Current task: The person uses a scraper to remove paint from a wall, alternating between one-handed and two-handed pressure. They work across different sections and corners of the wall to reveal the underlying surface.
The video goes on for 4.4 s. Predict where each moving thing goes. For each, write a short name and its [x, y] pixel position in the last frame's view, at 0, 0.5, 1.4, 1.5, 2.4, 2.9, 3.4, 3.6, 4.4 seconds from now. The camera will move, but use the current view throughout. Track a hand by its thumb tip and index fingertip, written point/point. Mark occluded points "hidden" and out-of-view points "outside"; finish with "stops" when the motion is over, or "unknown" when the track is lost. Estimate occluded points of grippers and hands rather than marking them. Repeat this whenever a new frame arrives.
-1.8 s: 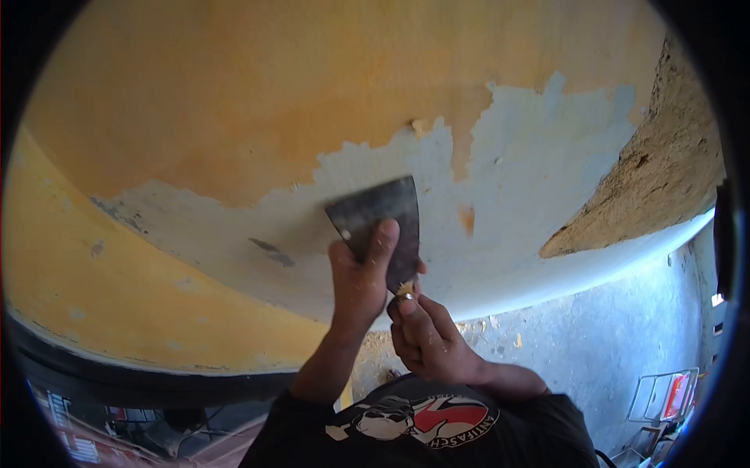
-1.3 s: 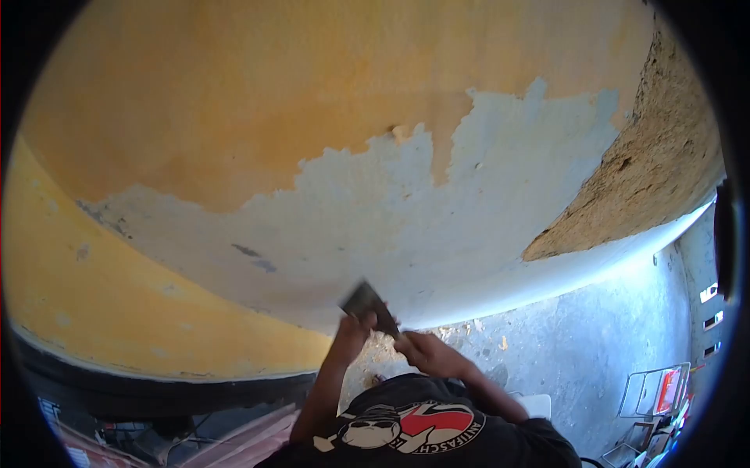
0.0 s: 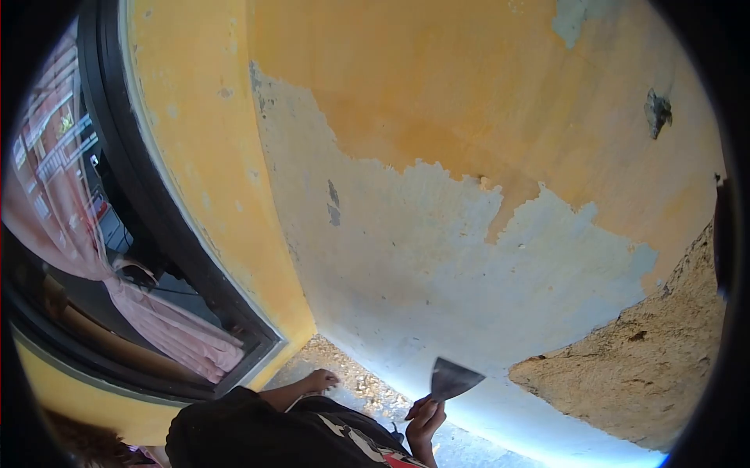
wide metal paint scraper: [448, 385] [421, 316] [440, 273] [443, 272] [465, 235] [475, 232] [494, 217] [489, 228] [452, 240]
left hand: [339, 384]/[339, 383] [436, 315]/[450, 322] [463, 269]/[463, 290] [461, 270]/[461, 289] [487, 225]/[488, 252] [504, 217]/[508, 252] [515, 208]/[516, 229] [515, 219]/[515, 236] [476, 218]/[486, 249]
right hand: [435, 398]/[422, 400] [409, 358]/[395, 355] [417, 327]/[392, 330] [417, 332]/[393, 336] [437, 303]/[410, 309] [452, 305]/[420, 314] [467, 294]/[434, 305] [469, 299]/[435, 308] [427, 307]/[401, 312]

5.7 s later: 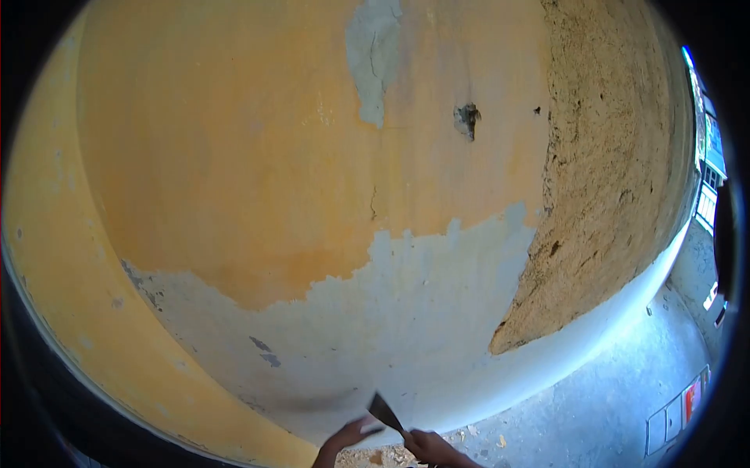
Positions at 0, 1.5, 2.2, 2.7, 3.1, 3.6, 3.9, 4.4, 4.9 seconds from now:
wide metal paint scraper: [388, 417] [340, 320] [343, 326] [347, 306] [350, 298] [351, 309] [355, 312] [356, 310] [358, 286]
left hand: [376, 428]/[372, 419] [354, 358]/[365, 345] [353, 354]/[369, 347] [361, 338]/[375, 329] [368, 334]/[378, 321] [370, 346]/[382, 332] [371, 348]/[384, 338] [372, 344]/[386, 334] [376, 327]/[389, 315]
right hand: [403, 439]/[410, 445] [360, 371]/[342, 383] [358, 374]/[343, 385] [368, 352]/[351, 366] [376, 351]/[354, 368] [376, 360]/[351, 378] [377, 362]/[357, 377] [382, 361]/[361, 377] [387, 343]/[364, 358]

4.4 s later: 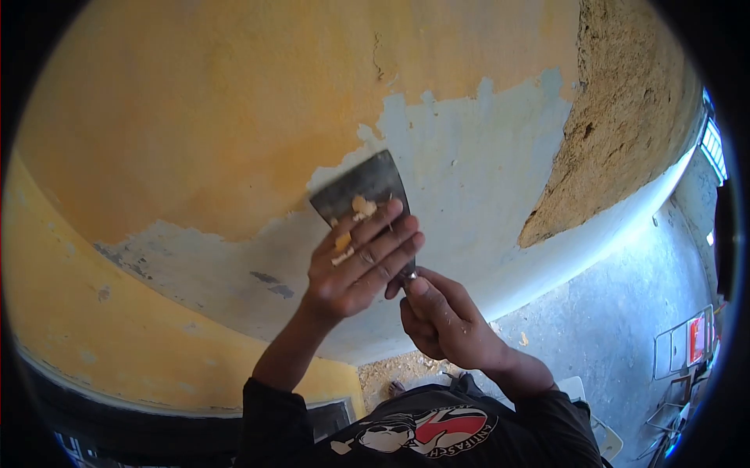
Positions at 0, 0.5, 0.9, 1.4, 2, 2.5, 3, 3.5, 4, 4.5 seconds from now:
wide metal paint scraper: [373, 211] [370, 178] [380, 174] [363, 58] outside outside [441, 355] [312, 290] [291, 250] [301, 266]
left hand: [400, 253]/[417, 237] [403, 230]/[419, 211] [403, 207]/[432, 189] [391, 108]/[425, 78] [391, 66]/[423, 37] [354, 20]/outside [400, 378]/[399, 373] [328, 330]/[314, 317] [315, 276]/[326, 264] [321, 291]/[330, 278]
right hand: [419, 276]/[394, 301] [424, 251]/[393, 274] [441, 228]/[408, 262] [436, 126]/[394, 167] [444, 80]/[392, 116] [408, 26]/[360, 80] [462, 365]/[464, 364] [349, 326]/[338, 336] [327, 304]/[317, 327] [332, 321]/[325, 344]

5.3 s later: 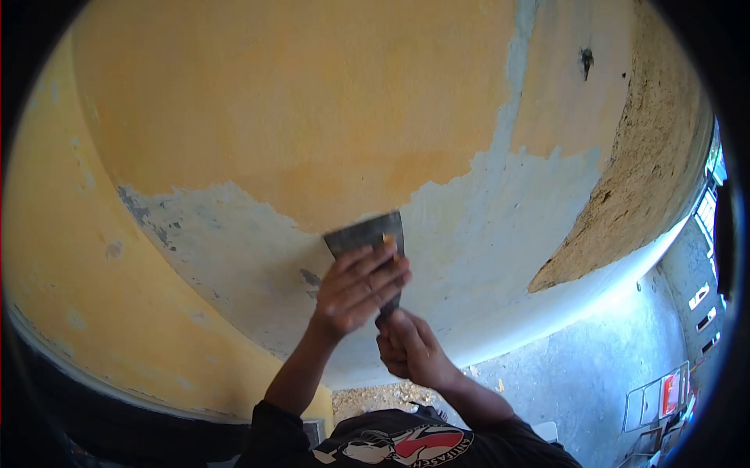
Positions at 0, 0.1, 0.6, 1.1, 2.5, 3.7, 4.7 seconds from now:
wide metal paint scraper: [374, 257] [368, 240] [360, 264] [341, 232] [312, 230] [334, 285] [310, 281]
left hand: [396, 280]/[407, 269] [393, 273]/[405, 263] [383, 279]/[393, 274] [367, 262]/[376, 249] [338, 261]/[352, 254] [356, 306]/[364, 295] [327, 298]/[336, 293]
right hand: [398, 308]/[383, 332] [398, 302]/[382, 330] [386, 313]/[374, 340] [372, 296]/[361, 325] [345, 289]/[334, 322] [359, 328]/[352, 350] [334, 331]/[328, 347]

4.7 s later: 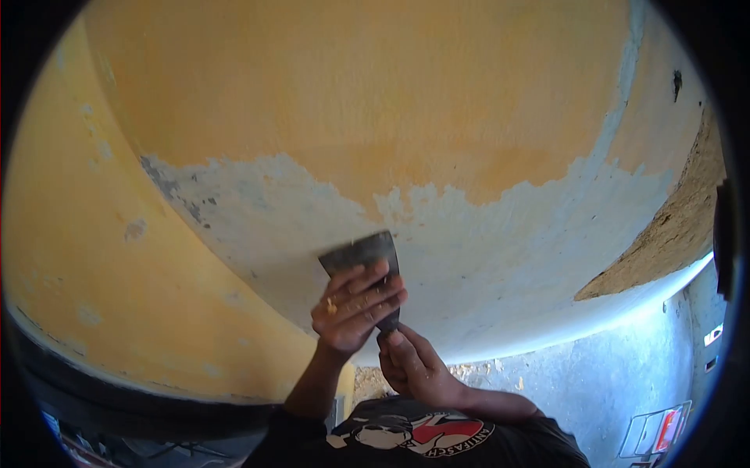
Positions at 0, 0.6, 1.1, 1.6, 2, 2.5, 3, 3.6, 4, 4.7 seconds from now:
wide metal paint scraper: [369, 275] [354, 263] [355, 262] [362, 272] [360, 260] [356, 267] [347, 248] [386, 274] [391, 256] [388, 261]
left hand: [387, 296]/[398, 291] [380, 292]/[391, 287] [382, 292]/[392, 284] [383, 300]/[396, 295] [389, 290]/[398, 285] [381, 290]/[391, 285] [377, 279]/[385, 272] [407, 300]/[417, 293] [417, 290]/[428, 278] [411, 291]/[423, 286]
right hand: [392, 334]/[381, 350] [382, 332]/[367, 350] [381, 327]/[373, 349] [391, 337]/[383, 357] [389, 330]/[376, 349] [380, 328]/[372, 347] [375, 321]/[365, 343] [404, 332]/[387, 348] [413, 320]/[394, 341] [413, 321]/[391, 343]

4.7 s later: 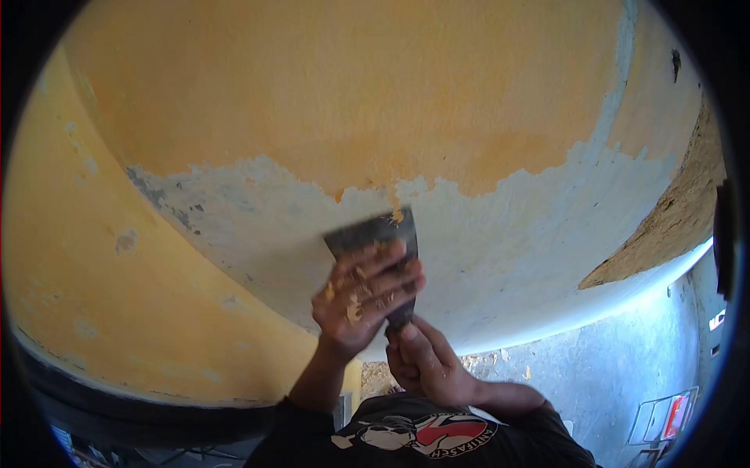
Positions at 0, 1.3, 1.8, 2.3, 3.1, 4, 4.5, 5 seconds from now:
wide metal paint scraper: [381, 260] [313, 205] [340, 259] [311, 230] [271, 208] [314, 252] [291, 207] [352, 267]
left hand: [407, 291]/[419, 284] [347, 241]/[363, 225] [366, 284]/[379, 275] [334, 252]/[351, 245] [305, 265]/[289, 195] [334, 277]/[350, 273] [320, 241]/[331, 227] [343, 300]/[353, 260]
right hand: [410, 322]/[389, 344] [348, 300]/[339, 321] [367, 327]/[353, 346] [341, 310]/[327, 333] [306, 298]/[298, 322] [338, 323]/[328, 339] [333, 306]/[322, 323] [380, 336]/[369, 354]

